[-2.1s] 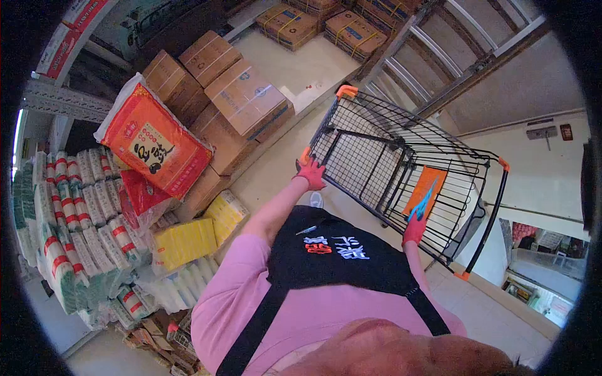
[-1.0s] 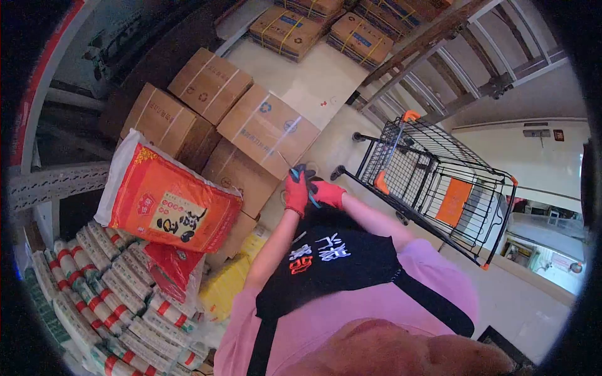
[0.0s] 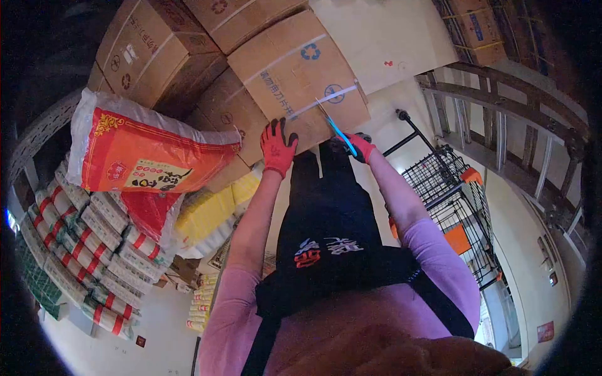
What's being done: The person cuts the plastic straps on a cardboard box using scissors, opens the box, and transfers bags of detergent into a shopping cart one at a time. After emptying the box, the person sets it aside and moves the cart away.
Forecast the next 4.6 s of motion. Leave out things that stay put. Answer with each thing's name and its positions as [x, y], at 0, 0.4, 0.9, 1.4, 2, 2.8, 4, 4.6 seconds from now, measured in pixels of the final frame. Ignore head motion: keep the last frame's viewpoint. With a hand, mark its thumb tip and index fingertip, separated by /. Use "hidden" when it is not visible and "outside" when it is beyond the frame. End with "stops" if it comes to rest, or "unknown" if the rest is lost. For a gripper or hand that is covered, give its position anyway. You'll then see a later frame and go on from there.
blue-handled scissors: [337, 130] [334, 126] [335, 110] [306, 69] [282, 22] outside [356, 166] [361, 146]
left hand: [296, 138]/[280, 120] [301, 129]/[293, 111] [191, 58]/[154, 51] [172, 50]/[146, 53] [174, 49]/[146, 52] [174, 52]/[146, 53] [251, 107]/[220, 84] [293, 190]/[275, 170]
right hand: [338, 141]/[333, 138] [332, 135]/[333, 138] [332, 122]/[342, 129] [299, 80]/[307, 84] [273, 27]/[284, 38] outside [356, 183]/[374, 177] [371, 161]/[378, 144]

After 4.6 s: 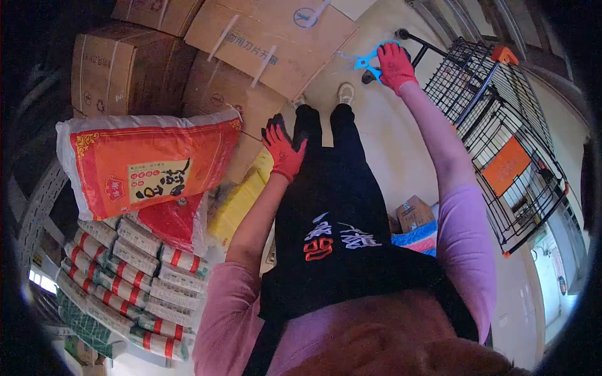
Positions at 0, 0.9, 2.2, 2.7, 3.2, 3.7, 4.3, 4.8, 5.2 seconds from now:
blue-handled scissors: [363, 62] [339, 81] [353, 89] [339, 78] [344, 78] [387, 93] [384, 86] [330, 25] [333, 22]
left hand: [305, 139]/[275, 123] [309, 100]/[269, 95] [311, 90]/[302, 70] [313, 89]/[298, 60] [322, 77]/[301, 46] [324, 68]/[330, 55] [325, 71]/[323, 67] [325, 86]/[322, 76] [317, 93]/[314, 88]
right hand: [384, 75]/[381, 52] [361, 84]/[364, 81] [356, 103]/[353, 107] [340, 92]/[338, 94] [344, 93]/[356, 96] [380, 105]/[382, 114] [378, 99]/[384, 110] [326, 46]/[357, 34] [327, 44]/[359, 34]

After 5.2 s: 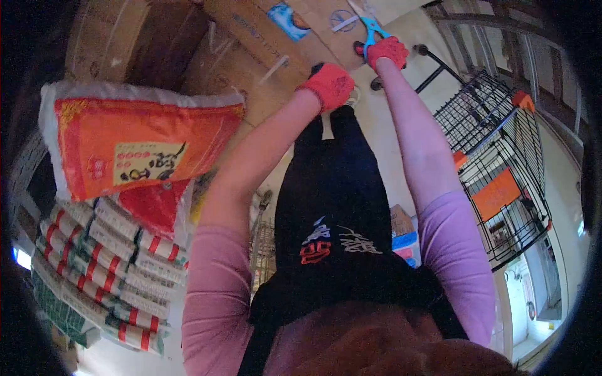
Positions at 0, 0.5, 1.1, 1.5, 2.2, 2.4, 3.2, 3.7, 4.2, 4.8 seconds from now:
blue-handled scissors: [370, 25] [374, 28] [373, 30] [337, 22] [389, 41] [391, 35] [291, 31] [266, 12] [262, 3] outside
cardboard box of detergent: [296, 33] [274, 40] [277, 30] [276, 29] [284, 33] [283, 33] [279, 42] [288, 44] [281, 47] [281, 46]
left hand: [342, 97]/[338, 90] [285, 121]/[272, 110] [277, 53]/[263, 50] [288, 68]/[249, 53] [259, 68]/[254, 69] [265, 71]/[258, 70] [274, 98]/[250, 82] [283, 81]/[264, 78] [277, 89]/[256, 78] [275, 96]/[255, 80]
right hand: [359, 47]/[392, 45] [360, 48]/[394, 44] [361, 49]/[393, 44] [323, 31]/[349, 34] [366, 46]/[391, 52] [368, 39]/[394, 47] [271, 55]/[292, 51] [241, 38]/[278, 22] [236, 24]/[271, 12] [242, 21]/[270, 9]

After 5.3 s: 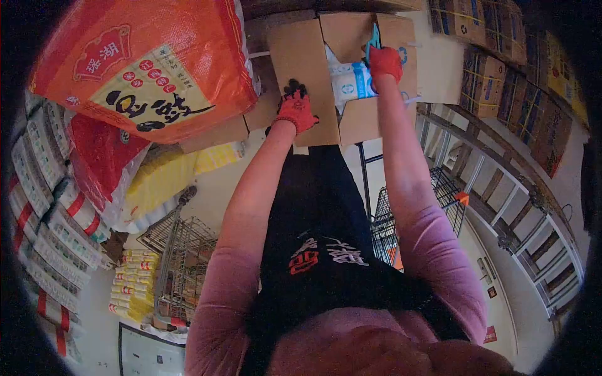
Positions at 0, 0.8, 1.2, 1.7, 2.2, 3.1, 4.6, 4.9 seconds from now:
blue-handled scissors: [374, 39] hidden hidden hidden outside stops
cardboard box of detergent: [343, 80] [341, 81] [343, 80] [346, 82] [372, 89] [354, 90] [369, 84] [372, 84]
blue and white detergent bags: hidden hidden hidden hidden hidden hidden [358, 52] [345, 52]
left hand: [317, 120]/[304, 93] [319, 121]/[304, 93] [326, 117]/[307, 92] [365, 125]/[349, 98] [379, 140]/[364, 131] [336, 48]/[346, 60] [372, 73]/[357, 39] [357, 68]/[340, 38]
right hand: [368, 48]/[377, 56] outside [360, 26]/[394, 11] [390, 103]/[407, 90] [445, 109]/[447, 107] [430, 126]/[432, 126] stops

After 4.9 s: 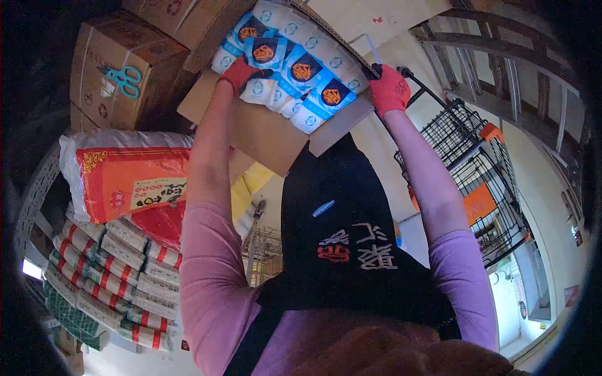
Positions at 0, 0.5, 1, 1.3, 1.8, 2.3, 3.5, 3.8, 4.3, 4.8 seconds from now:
blue and white detergent bags: [264, 56] [305, 67] [319, 79] [318, 78] [281, 83] [469, 177] [427, 134] stops
blue and white detergent bags: [245, 36] [245, 36] [245, 36] [245, 36] [245, 36] [245, 36] [248, 34] [248, 36] [247, 40] [287, 63]
left hand: [266, 73]/[244, 56] [303, 90]/[267, 57] [319, 109]/[293, 77] [317, 103]/[293, 69] [312, 124]/[287, 101] [471, 240]/[491, 211] [265, 59]/[244, 49] [257, 54]/[230, 36] [258, 53]/[244, 39] [287, 77]/[253, 56]
right hand: [369, 74]/[376, 70] [371, 76]/[379, 70] [369, 69]/[380, 70] [372, 74]/[379, 68] [369, 74]/[387, 57] [471, 207]/[468, 192] [438, 151]/[446, 152] stops

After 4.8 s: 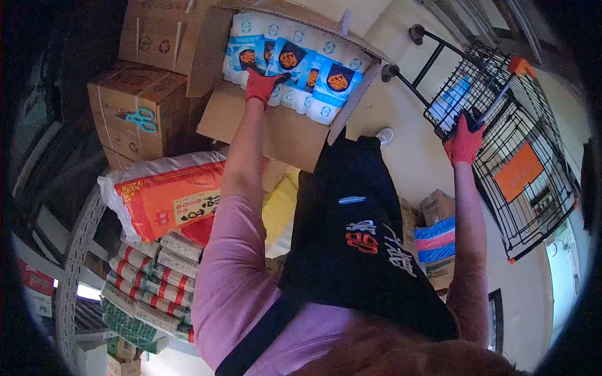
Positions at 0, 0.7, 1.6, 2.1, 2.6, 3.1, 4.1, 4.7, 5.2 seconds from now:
black wire shopping cart: [503, 146] [503, 149] [506, 150] [516, 162] [527, 180] [527, 180] [499, 133] stops
blue and white detergent bags: [287, 62] [331, 75] [335, 77] [296, 81] [502, 147] [471, 115] [447, 82] stops
blue and white detergent bags: [245, 58] [245, 58] [245, 58] [245, 58] [245, 58] [245, 58] [245, 58] [243, 56] [258, 61]
left hand: [287, 76]/[252, 65] [335, 89]/[288, 68] [345, 99]/[313, 79] [310, 100]/[289, 82] [508, 164]/[501, 137] [467, 133]/[461, 110] [262, 58]/[266, 51] [264, 61]/[266, 54] [278, 60]/[281, 57]
right hand: [463, 113]/[473, 112] [461, 116]/[473, 116] [461, 115]/[472, 113] [459, 115]/[471, 115] [516, 173]/[512, 160] [472, 123]/[482, 112] [471, 95]/[476, 93] [468, 102]/[473, 103] [469, 101]/[475, 101]

